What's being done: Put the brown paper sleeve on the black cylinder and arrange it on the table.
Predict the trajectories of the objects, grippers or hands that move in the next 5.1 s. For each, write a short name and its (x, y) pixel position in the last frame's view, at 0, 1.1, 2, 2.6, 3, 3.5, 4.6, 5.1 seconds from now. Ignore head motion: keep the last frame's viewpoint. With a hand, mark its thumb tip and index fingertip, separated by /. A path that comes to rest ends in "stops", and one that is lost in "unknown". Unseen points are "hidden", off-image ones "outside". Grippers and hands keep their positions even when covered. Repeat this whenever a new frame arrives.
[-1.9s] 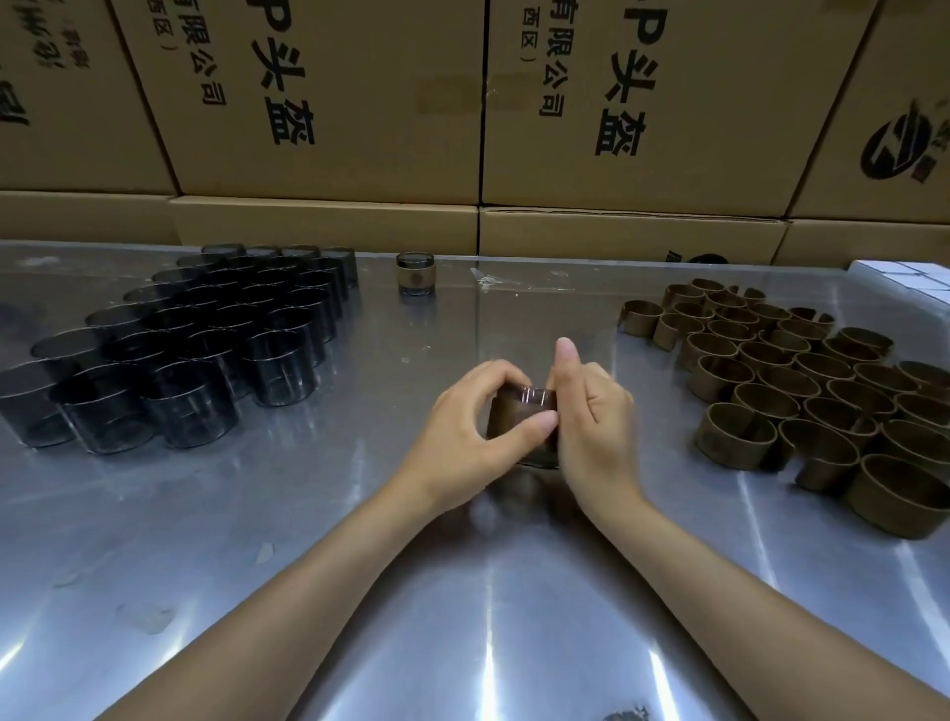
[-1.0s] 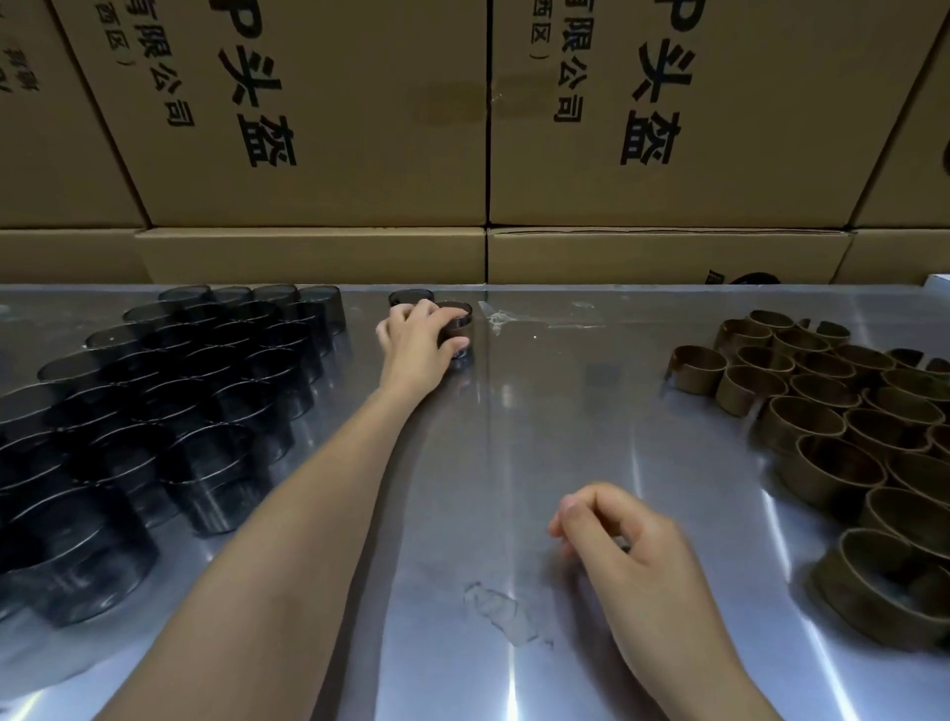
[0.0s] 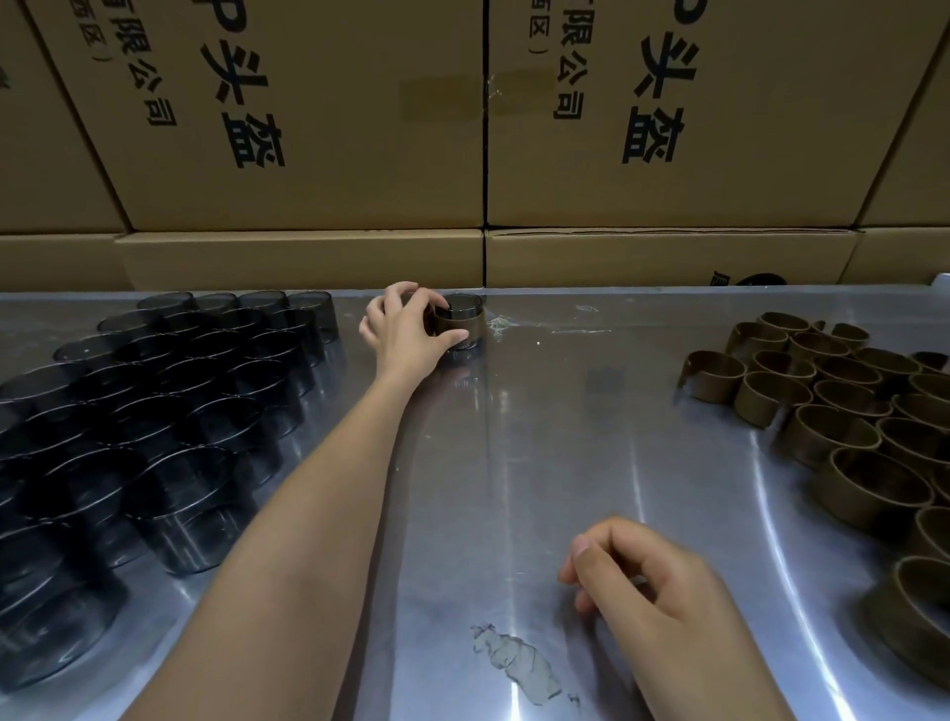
dark glass cup: (188, 510) (188, 510) (188, 510) (188, 510) (170, 510) (395, 564) (574, 617) (615, 593)
left hand: (461, 326)/(444, 306) (464, 331)/(445, 300) (414, 344)/(361, 314) (434, 549)/(408, 476) (332, 522)/(261, 429) (423, 607)/(499, 493) (650, 592)/(584, 559) (559, 561)/(589, 506)
right hand: (569, 547)/(556, 567) (567, 555)/(551, 566) (574, 549)/(556, 566) (576, 565)/(576, 618) (582, 605)/(582, 677) (574, 613)/(572, 635) (535, 699)/(559, 557) (557, 681)/(590, 542)

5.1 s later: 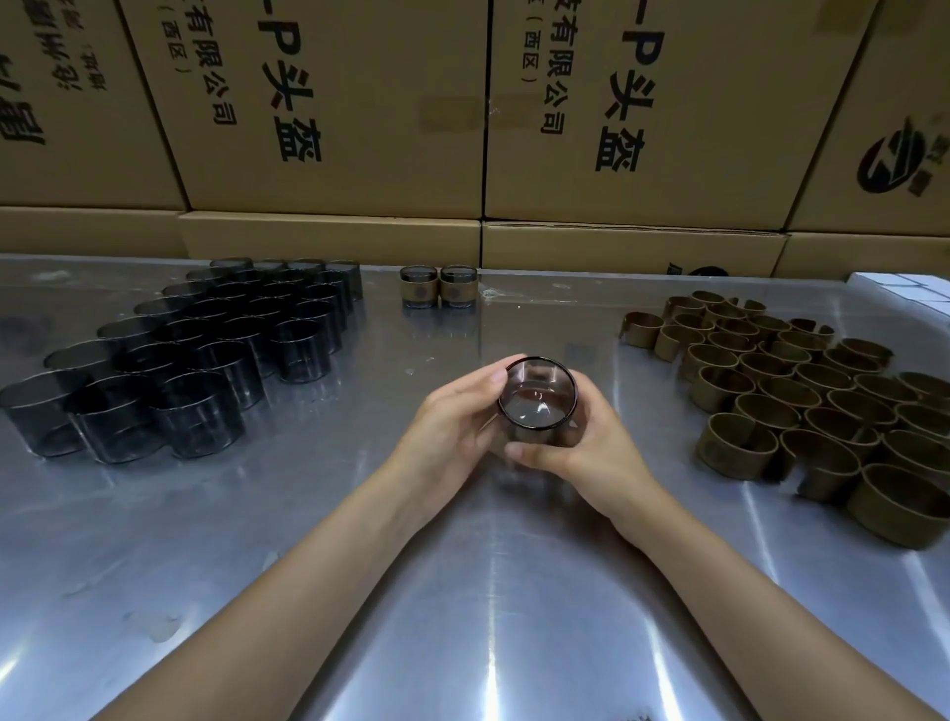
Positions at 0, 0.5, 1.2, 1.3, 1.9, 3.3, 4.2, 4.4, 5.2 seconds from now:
dark glass cup: (536, 400) (522, 411) (505, 379) (510, 381) (517, 400) (505, 422) (526, 392) stops
left hand: (506, 378)/(528, 365) (567, 421)/(514, 381) (476, 343)/(525, 383) (477, 347)/(540, 387) (493, 352)/(516, 375) (530, 376)/(502, 391) (512, 389)/(507, 352) (508, 367)/(506, 371) (513, 387)/(504, 368)
right hand: (505, 456)/(527, 381) (494, 464)/(513, 391) (487, 424)/(525, 364) (476, 429)/(523, 362) (479, 440)/(507, 361) (478, 466)/(489, 370) (541, 380)/(528, 374) (537, 413)/(540, 353) (542, 414)/(540, 353)

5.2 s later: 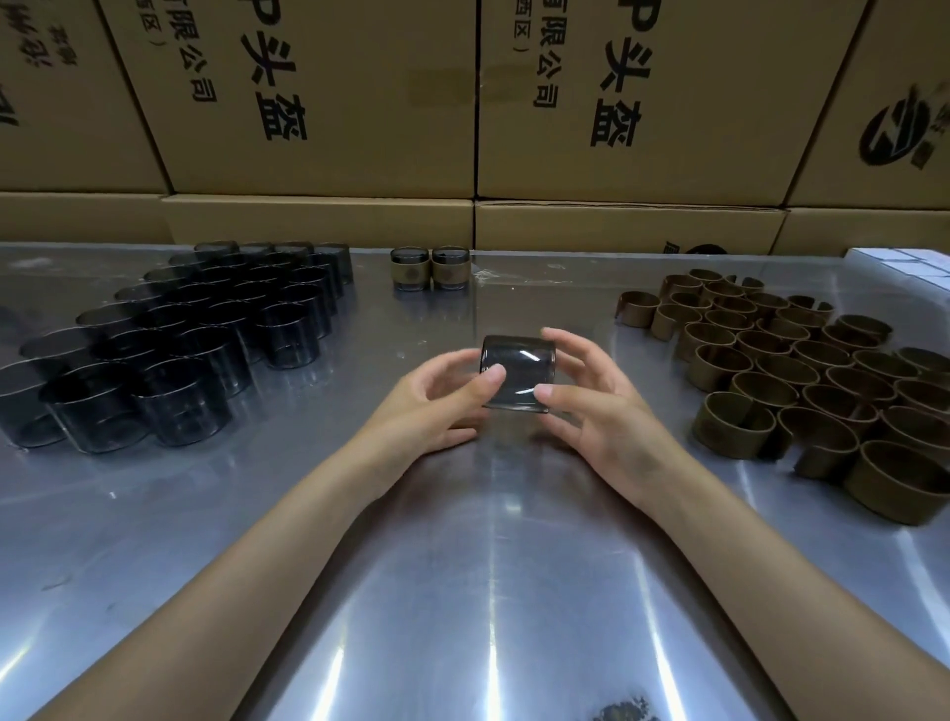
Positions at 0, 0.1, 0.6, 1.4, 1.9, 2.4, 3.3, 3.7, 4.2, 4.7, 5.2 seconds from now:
dark glass cup: (517, 373) (513, 378) (518, 380) (521, 398) stops
brown paper sleeve: (732, 424) (732, 424) (732, 424) (732, 424) (680, 396) (561, 364) (537, 346) (536, 359) (532, 369) stops
left hand: (503, 368)/(495, 349) (494, 360)/(506, 366) (509, 401)/(488, 320) (488, 401)/(492, 354) (478, 394)/(492, 371) (496, 336)/(486, 294) (518, 371)/(510, 361) (513, 375)/(507, 388) (526, 385)/(535, 364) (519, 376)/(538, 376) (521, 385)/(547, 377)
right hand: (534, 396)/(532, 333) (531, 401)/(529, 335) (529, 376)/(514, 351) (541, 413)/(545, 350) (640, 411)/(633, 348) (578, 404)/(519, 374) (547, 350)/(549, 305) (564, 348)/(530, 328) (561, 345)/(532, 320) (554, 348)/(519, 363) (543, 348)/(525, 347)

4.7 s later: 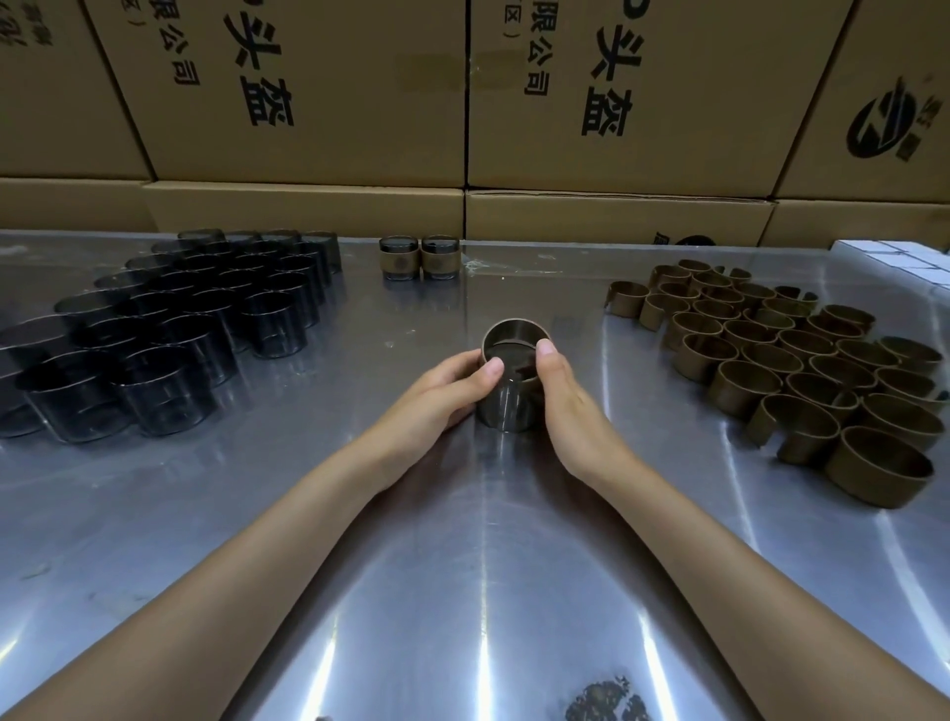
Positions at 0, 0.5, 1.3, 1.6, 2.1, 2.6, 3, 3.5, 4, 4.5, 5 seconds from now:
dark glass cup: (509, 389) (509, 390) (499, 393) (497, 379) (496, 374) (513, 358) (521, 353) (520, 425) (517, 420) (523, 375) (498, 280)
brown paper sleeve: (515, 349) (511, 351) (505, 352) (505, 342) (502, 347) (513, 350) (520, 353) (518, 404) (515, 402) (523, 381) (500, 280)
left hand: (506, 363)/(525, 364) (508, 372)/(534, 364) (493, 379)/(535, 377) (488, 356)/(523, 350) (486, 342)/(518, 328) (490, 340)/(527, 369) (481, 344)/(540, 356) (479, 322)/(506, 405) (478, 304)/(493, 408) (541, 398)/(516, 382) (508, 298)/(492, 281)
right hand: (541, 336)/(507, 351) (531, 336)/(513, 335) (511, 360)/(503, 337) (523, 352)/(514, 323) (520, 347)/(513, 317) (548, 352)/(497, 351) (584, 333)/(496, 343) (573, 307)/(548, 394) (577, 298)/(551, 389) (564, 334)/(538, 346) (536, 356)/(517, 368)

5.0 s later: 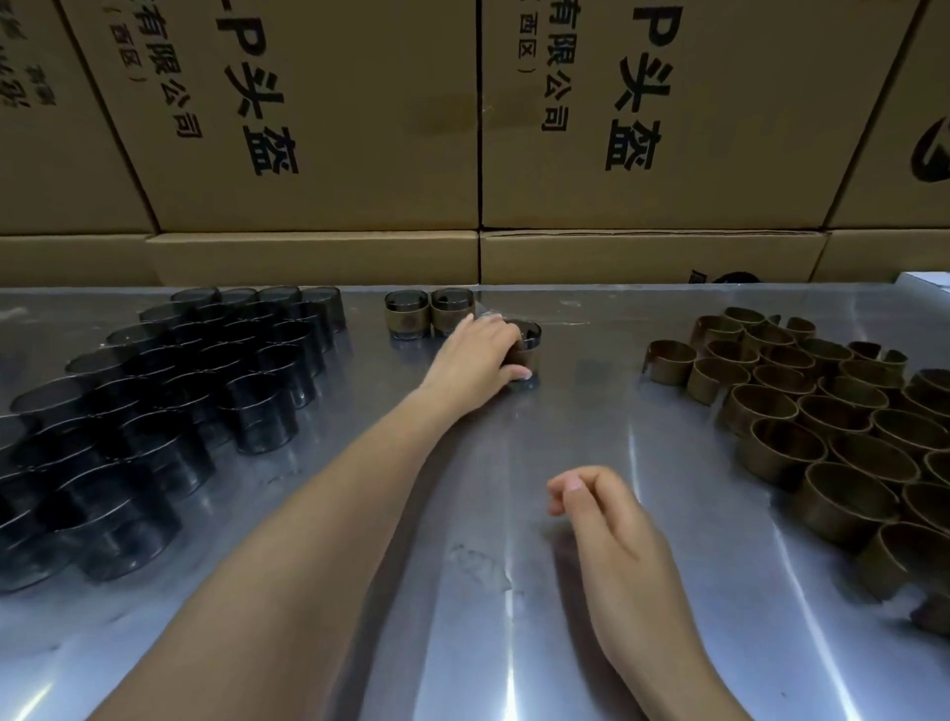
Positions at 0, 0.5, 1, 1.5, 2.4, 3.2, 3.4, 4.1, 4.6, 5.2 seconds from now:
dark glass cup: (518, 352) (501, 313) (497, 310) (495, 312) stops
brown paper sleeve: (521, 355) (504, 317) (501, 314) (497, 316) (493, 325) stops
dark glass cup: (113, 519) (113, 519) (113, 519) (113, 519) (113, 519) (113, 519) (113, 519) (396, 494) (539, 503) (530, 501)
left hand: (529, 367)/(511, 346) (509, 329)/(495, 312) (506, 324)/(491, 302) (499, 321)/(490, 299) (454, 327)/(441, 298) (412, 473)/(398, 469) (339, 490)/(305, 456) (427, 525)/(478, 442) (543, 527)/(500, 418) (587, 524)/(526, 456)
right hand: (572, 480)/(546, 490) (553, 494)/(529, 481) (549, 493)/(525, 488) (568, 486)/(527, 490) (574, 485)/(531, 490) (566, 470)/(537, 515) (564, 473)/(538, 520) (528, 507)/(523, 511) (502, 546)/(538, 463) (505, 553)/(513, 466)

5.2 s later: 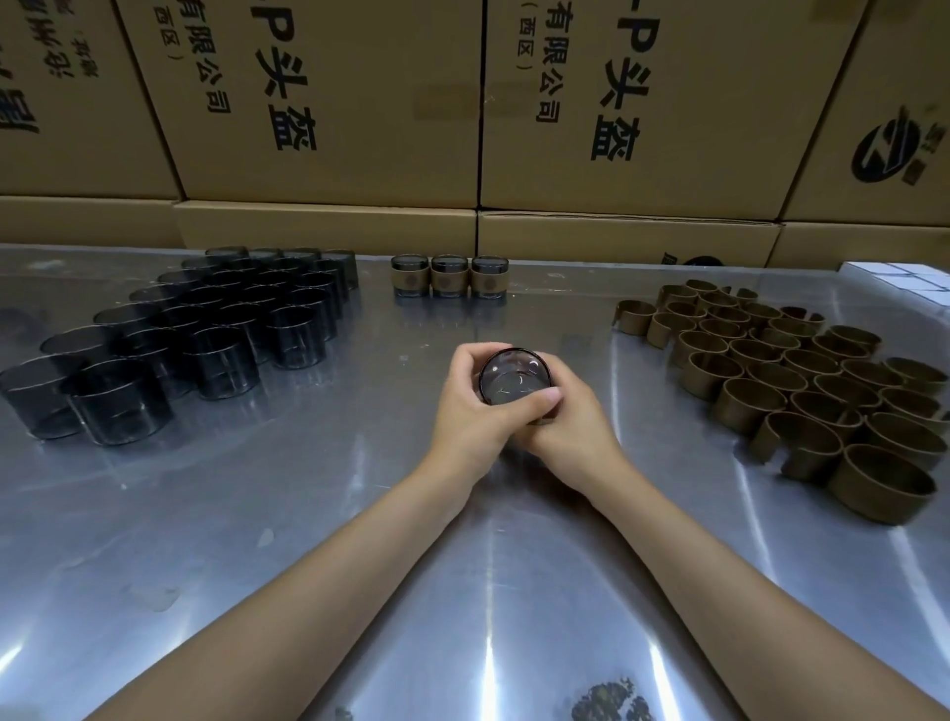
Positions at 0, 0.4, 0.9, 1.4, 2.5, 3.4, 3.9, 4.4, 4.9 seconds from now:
left hand: (556, 398)/(513, 351) (496, 346)/(502, 355) (538, 398)/(517, 341) (501, 346)/(479, 358) (492, 334)/(512, 352) (523, 392)/(519, 338) (500, 344)/(493, 365) (524, 370)/(505, 340) (508, 363)/(497, 330)
right hand: (495, 425)/(503, 362) (480, 433)/(496, 358) (493, 423)/(506, 364) (467, 428)/(487, 352) (468, 414)/(497, 348) (492, 415)/(506, 362) (470, 433)/(482, 356) (478, 410)/(519, 322) (535, 380)/(525, 340)

